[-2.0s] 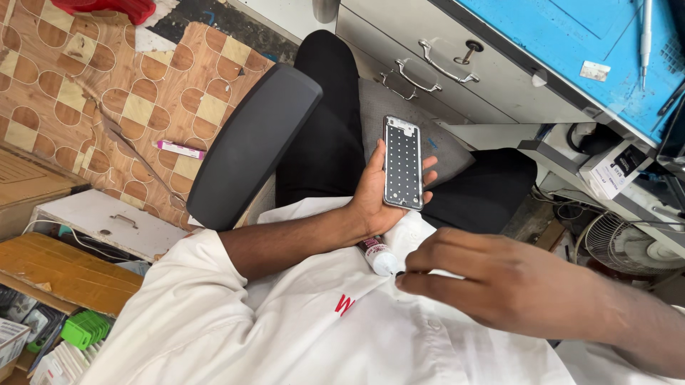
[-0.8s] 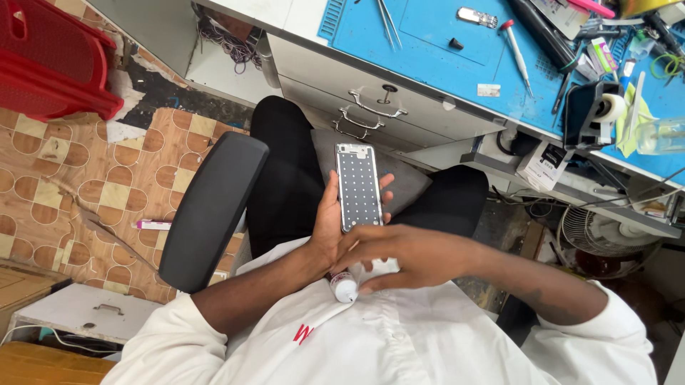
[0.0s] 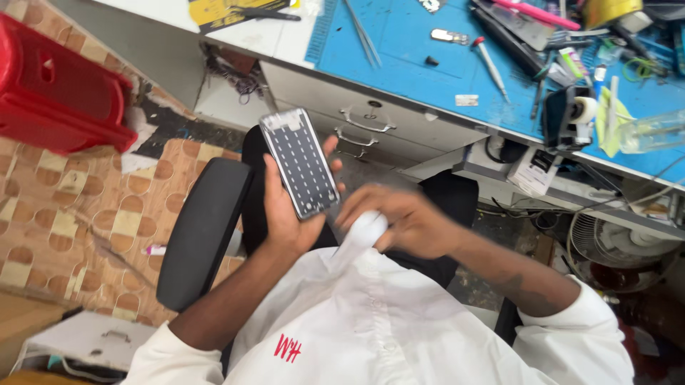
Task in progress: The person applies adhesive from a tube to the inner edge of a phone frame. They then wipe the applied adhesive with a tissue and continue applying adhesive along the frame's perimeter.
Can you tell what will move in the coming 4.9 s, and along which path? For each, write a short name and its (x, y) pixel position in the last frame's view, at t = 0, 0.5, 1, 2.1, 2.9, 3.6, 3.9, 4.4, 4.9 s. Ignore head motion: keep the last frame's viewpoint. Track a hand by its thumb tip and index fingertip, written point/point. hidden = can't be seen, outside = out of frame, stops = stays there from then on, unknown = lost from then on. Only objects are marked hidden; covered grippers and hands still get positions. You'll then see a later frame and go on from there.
black dotted phone frame: (300, 164) (271, 119) (309, 132) (303, 136) (256, 150) (251, 201) (264, 214) (261, 225) (251, 219)
white and pink adhesive tube: (365, 230) (477, 119) (529, 107) (523, 46) (504, 174) (437, 324) (451, 329) (449, 329) (423, 362)
left hand: (266, 155)/(311, 131) (217, 107)/(290, 82) (264, 110)/(336, 97) (260, 110)/(327, 99) (201, 133)/(283, 131) (184, 178)/(293, 204) (195, 178)/(303, 220) (188, 200)/(284, 254) (179, 203)/(282, 234)
right hand: (377, 250)/(352, 224) (477, 120)/(473, 91) (528, 114)/(555, 99) (509, 37)/(534, 31) (495, 189)/(498, 162) (410, 345)/(415, 308) (441, 349)/(431, 317) (434, 347)/(421, 318) (381, 372)/(405, 338)

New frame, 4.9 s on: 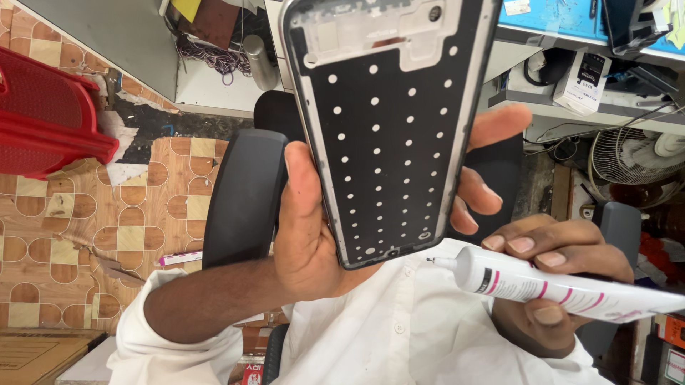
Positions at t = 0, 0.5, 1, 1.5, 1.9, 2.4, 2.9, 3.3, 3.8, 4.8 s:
black dotted phone frame: (389, 139) (386, 138) (384, 138) (382, 138) (381, 137) (377, 136) (377, 136) (377, 135) (376, 132) (384, 137)
white and pink adhesive tube: (557, 289) (548, 292) (547, 286) (547, 284) (551, 283) (550, 281) (553, 279) (557, 277) (559, 276) (541, 283)
left hand: (288, 142)/(433, 149) (284, 149)/(429, 144) (283, 155)/(435, 151) (281, 157)/(437, 145) (283, 159)/(436, 148) (281, 159)/(434, 145) (281, 166)/(441, 140) (281, 162)/(432, 143) (280, 154)/(431, 140) (293, 157)/(462, 135)
right hand: (545, 300)/(555, 259) (528, 292)/(546, 259) (527, 285)/(545, 252) (526, 285)/(542, 251) (529, 282)/(544, 249) (528, 277)/(543, 247) (530, 275)/(547, 246) (535, 274)/(556, 245) (536, 272)/(558, 240) (516, 280)/(531, 247)

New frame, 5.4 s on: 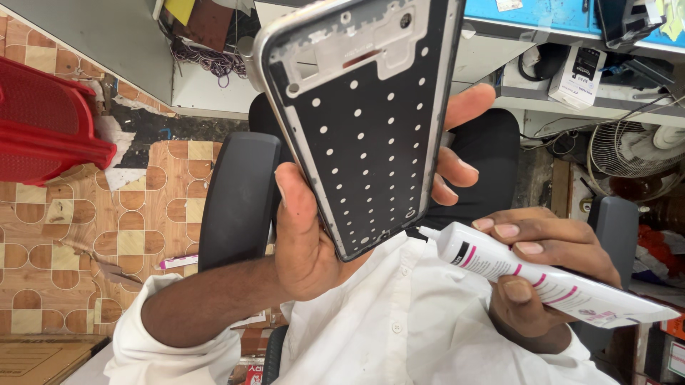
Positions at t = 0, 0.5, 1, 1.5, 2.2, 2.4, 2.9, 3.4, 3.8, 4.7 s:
black dotted phone frame: (365, 139) (364, 140) (364, 139) (358, 134) (355, 112) (366, 108) (370, 110) (385, 119) (387, 123) (392, 124)
white and pink adhesive tube: (541, 276) (542, 275) (541, 275) (549, 269) (560, 188) (550, 175) (547, 206) (522, 229) (514, 230) (515, 228)
left hand: (272, 161)/(432, 143) (270, 164)/(435, 140) (270, 166)/(424, 147) (267, 162)/(422, 134) (279, 109)/(399, 81) (297, 78)/(398, 74) (307, 84)/(396, 72) (324, 90)/(407, 91) (332, 95)/(413, 98) (337, 96)/(418, 98)
right hand: (517, 275)/(532, 241) (518, 275)/(534, 241) (519, 273)/(534, 240) (525, 265)/(544, 235) (576, 185)/(550, 160) (562, 170)/(542, 150) (538, 205)/(545, 181) (503, 229)/(510, 202) (491, 226)/(500, 204) (493, 224)/(502, 203)

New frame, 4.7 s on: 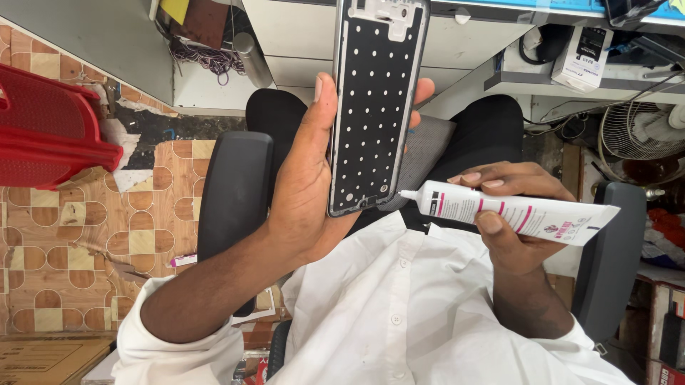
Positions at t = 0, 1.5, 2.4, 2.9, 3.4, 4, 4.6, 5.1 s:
black dotted phone frame: (375, 110) (384, 114) (391, 113) (392, 113) (397, 115) (398, 114) (401, 118) (400, 120)
left hand: (316, 83)/(400, 82) (330, 90)/(410, 86) (337, 94)/(416, 85) (339, 94)/(414, 93) (344, 98)/(423, 91) stops
right hand: (486, 208)/(495, 186) (487, 206)/(496, 184) (493, 203)/(502, 181) (492, 206)/(501, 184) (497, 203)/(504, 183) stops

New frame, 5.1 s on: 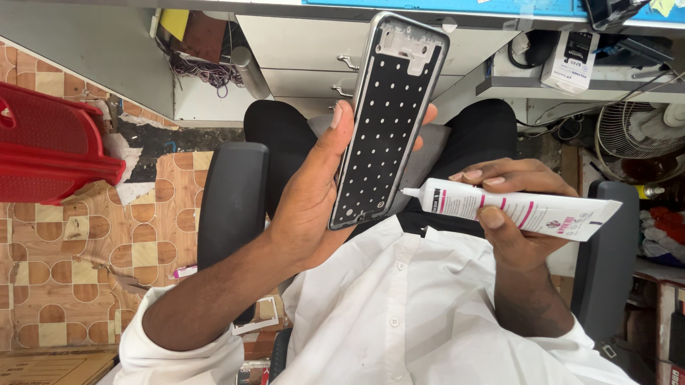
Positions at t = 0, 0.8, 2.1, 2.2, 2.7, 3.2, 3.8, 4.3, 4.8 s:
black dotted phone frame: (386, 125) (388, 126) (392, 128) (392, 128) (395, 130) (391, 129) (394, 132) stops
white and pink adhesive tube: (511, 207) (511, 208) (519, 201) (520, 200) (522, 200) (518, 206) (524, 198) stops
left hand: (335, 109)/(410, 101) (339, 109)/(414, 101) (344, 114)/(416, 103) (344, 115)/(415, 103) (347, 114)/(417, 104) (342, 113)/(416, 106) (346, 115)/(417, 107) stops
right hand: (490, 202)/(498, 180) (490, 202)/(498, 180) (497, 194)/(505, 179) (498, 194)/(507, 176) (503, 192)/(514, 174) (497, 200)/(506, 179) (503, 191)/(518, 171) stops

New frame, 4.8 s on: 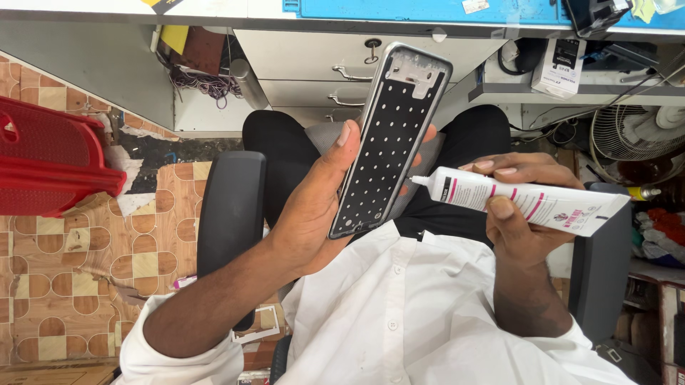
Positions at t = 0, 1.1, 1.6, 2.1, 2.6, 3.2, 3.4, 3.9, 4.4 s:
white and pink adhesive tube: (520, 199) (525, 196) (528, 194) (534, 191) (538, 187) (540, 186) (541, 186) (548, 183) (554, 180)
left hand: (343, 126)/(411, 119) (348, 127)/(416, 116) (349, 128)/(418, 120) (350, 132)/(416, 121) (351, 130)/(420, 125) (351, 131)/(419, 127) (353, 131)/(421, 127) stops
right hand: (498, 193)/(513, 173) (508, 190)/(525, 170) (510, 187)/(530, 169) (515, 184)/(536, 165) (518, 179)/(537, 160) (521, 179)/(541, 160) (522, 179)/(542, 160) (528, 177)/(552, 155) (536, 173)/(559, 154)

